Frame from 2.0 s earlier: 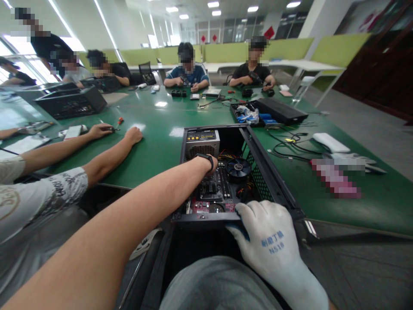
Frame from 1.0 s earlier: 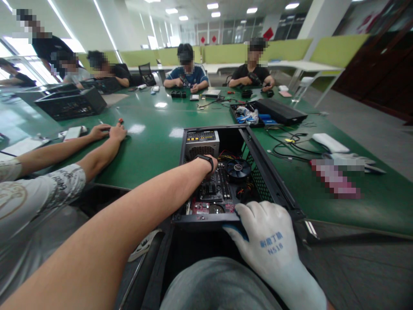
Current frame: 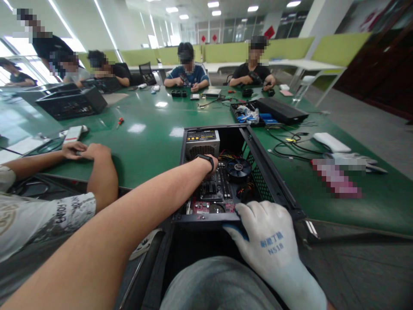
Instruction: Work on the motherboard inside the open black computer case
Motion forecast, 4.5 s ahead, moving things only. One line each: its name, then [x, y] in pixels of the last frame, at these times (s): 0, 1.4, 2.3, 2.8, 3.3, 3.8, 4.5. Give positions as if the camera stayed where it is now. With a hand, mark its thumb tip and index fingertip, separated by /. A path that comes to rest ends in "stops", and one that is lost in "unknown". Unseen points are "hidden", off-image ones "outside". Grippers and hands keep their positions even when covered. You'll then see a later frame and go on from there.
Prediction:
open black computer case: [228, 177] [229, 176] [229, 176] [229, 175] [229, 176] [229, 178] [225, 162]
left hand: [205, 181]/[209, 171] [208, 182]/[209, 173] [204, 180]/[207, 173] [206, 180]/[208, 173] [206, 181]/[208, 174] [206, 181]/[208, 175] [224, 139]/[217, 144]
right hand: [232, 224]/[239, 212] [230, 224]/[239, 213] [230, 225]/[239, 213] [231, 225]/[238, 212] [230, 224]/[239, 212] [229, 225]/[238, 213] [226, 191]/[238, 183]

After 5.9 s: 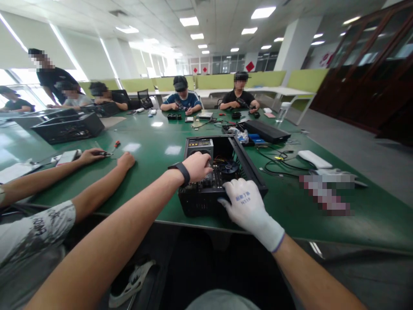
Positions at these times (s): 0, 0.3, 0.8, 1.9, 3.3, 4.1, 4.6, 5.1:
open black computer case: [218, 175] [227, 196] [228, 203] [228, 203] [214, 162] [206, 146] [215, 173] [224, 198]
left hand: [210, 169]/[209, 164] [211, 194]/[208, 187] [205, 205]/[206, 194] [220, 190]/[217, 184] [201, 154]/[205, 152] [206, 183]/[210, 176] [210, 173]/[209, 159] [204, 199]/[206, 191]
right hand: [221, 198]/[226, 189] [234, 242]/[237, 231] [238, 258]/[240, 247] [238, 257]/[240, 246] [214, 176]/[223, 169] [208, 154]/[211, 147] [216, 193]/[223, 185] [229, 247]/[234, 235]

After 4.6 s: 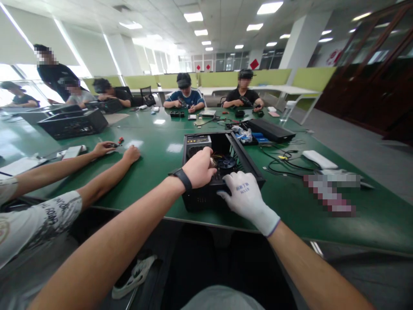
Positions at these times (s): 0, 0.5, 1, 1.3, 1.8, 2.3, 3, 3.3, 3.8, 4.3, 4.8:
open black computer case: [219, 171] [228, 196] [228, 199] [227, 198] [228, 199] [227, 198] [227, 198] [228, 198] [228, 198] [228, 200] [221, 178]
left hand: [215, 170]/[214, 156] [208, 197]/[210, 188] [201, 202]/[204, 188] [202, 203]/[204, 190] [203, 201]/[205, 190] [206, 202]/[205, 190] [209, 202]/[206, 190] [210, 202]/[208, 192] [209, 202]/[206, 192] [218, 192]/[214, 191] [215, 156]/[212, 164]
right hand: [220, 191]/[227, 183] [232, 244]/[238, 233] [233, 251]/[238, 240] [233, 251]/[239, 241] [233, 251]/[239, 240] [233, 252]/[238, 239] [233, 251]/[239, 238] [234, 250]/[240, 240] [234, 251]/[239, 238] [235, 251]/[240, 238] [225, 203]/[231, 195]

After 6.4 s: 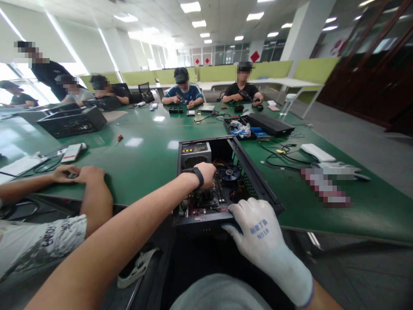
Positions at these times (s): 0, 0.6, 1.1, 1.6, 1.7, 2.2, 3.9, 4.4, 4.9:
open black computer case: [223, 184] [224, 192] stops
left hand: [213, 186]/[212, 179] [200, 196]/[203, 185] [199, 196]/[203, 184] [199, 196]/[203, 184] [200, 195]/[203, 184] [200, 193]/[203, 185] [207, 192]/[206, 184] unknown
right hand: [227, 223]/[231, 213] [229, 239]/[235, 228] stops

